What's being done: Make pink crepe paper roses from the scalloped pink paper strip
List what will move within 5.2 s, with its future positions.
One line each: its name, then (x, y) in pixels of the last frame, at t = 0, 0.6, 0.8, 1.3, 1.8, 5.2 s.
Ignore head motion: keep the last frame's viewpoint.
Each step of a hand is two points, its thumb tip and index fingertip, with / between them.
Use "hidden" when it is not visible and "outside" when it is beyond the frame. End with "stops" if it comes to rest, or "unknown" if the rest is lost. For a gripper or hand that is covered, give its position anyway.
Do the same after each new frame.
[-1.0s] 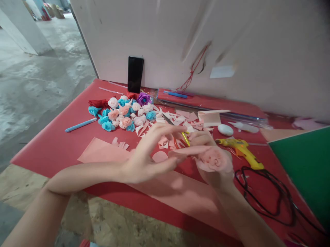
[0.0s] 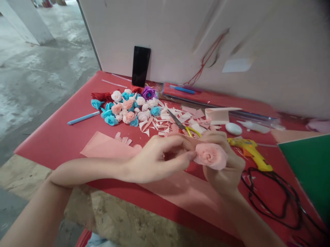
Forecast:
pink crepe paper rose: (210, 156) (211, 157) (217, 160) (212, 160) (214, 146) (207, 163)
pink crepe paper petal piece: (180, 137) (182, 140) (187, 140) (185, 141) (188, 175) hidden
left hand: (194, 154)/(193, 162) (195, 152)/(197, 158) (193, 151)/(192, 160) (201, 158)/(196, 162) (197, 151)/(197, 147) (193, 153)/(192, 157)
right hand: (197, 149)/(192, 153) (196, 150)/(191, 155) (198, 154)/(193, 158) (192, 155)/(191, 156) (193, 160)/(194, 158) (192, 170)/(188, 175)

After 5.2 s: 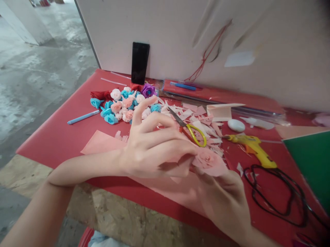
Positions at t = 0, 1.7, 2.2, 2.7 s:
pink crepe paper rose: (209, 161) (233, 163) (225, 166) (233, 166)
left hand: (193, 151)/(193, 155) (202, 158)/(202, 162) (194, 154)/(196, 164) (203, 158)/(202, 165)

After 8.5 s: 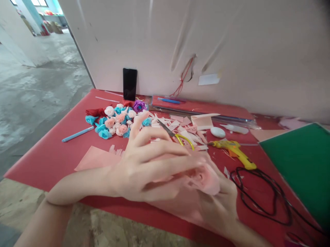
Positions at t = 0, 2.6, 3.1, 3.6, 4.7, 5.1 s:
pink crepe paper rose: (204, 178) (186, 173) (185, 175) (192, 169) (174, 159) (171, 166)

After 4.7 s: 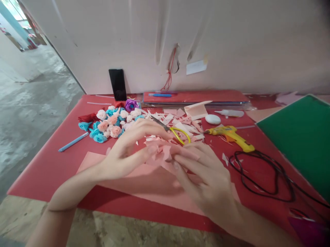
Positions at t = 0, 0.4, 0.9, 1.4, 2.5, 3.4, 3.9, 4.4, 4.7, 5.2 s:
pink crepe paper rose: (161, 154) (159, 161) (153, 170) (153, 173) (161, 171) (183, 156) (196, 148) (182, 153) (179, 160) (178, 156)
pink crepe paper petal piece: hidden hidden hidden hidden hidden (161, 148) (167, 134) (162, 144) (159, 148) (157, 146)
left hand: (161, 147)/(173, 142) (163, 151)/(173, 150) (168, 179)/(160, 168) (170, 185)/(154, 171) (176, 199)/(175, 175) (149, 139)/(155, 128) (148, 133)/(165, 140) (180, 163)/(182, 163) (177, 169)/(178, 174) (176, 165)/(177, 169)
right hand: (176, 158)/(170, 167) (172, 159)/(171, 174) (169, 170)/(171, 186) (166, 175)/(165, 187) (172, 167)/(169, 178) unknown

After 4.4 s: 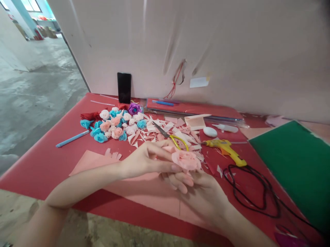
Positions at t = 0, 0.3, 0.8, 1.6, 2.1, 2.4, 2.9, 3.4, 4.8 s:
pink crepe paper rose: (187, 161) (183, 167) (182, 163) (187, 167) (190, 192) (193, 204) (193, 194) (195, 183) (215, 147)
pink crepe paper petal piece: (168, 150) (166, 153) (163, 151) (169, 148) (171, 163) (175, 177) (175, 175) (176, 160) (177, 150)
left hand: (185, 170)/(187, 170) (183, 175)/(183, 180) (182, 171)/(181, 175) (181, 166)/(183, 164) (188, 182)/(173, 189) (187, 192)/(180, 187) (185, 185)/(170, 184) (192, 179)/(177, 177) (167, 155)/(152, 159)
right hand: (186, 168)/(189, 185) (191, 179)/(185, 196) (180, 172)/(176, 180) (180, 163)/(171, 175) (179, 177)/(174, 189) (189, 182)/(183, 190) (193, 182)/(188, 193) (188, 172)/(185, 184) (193, 153)/(183, 157)

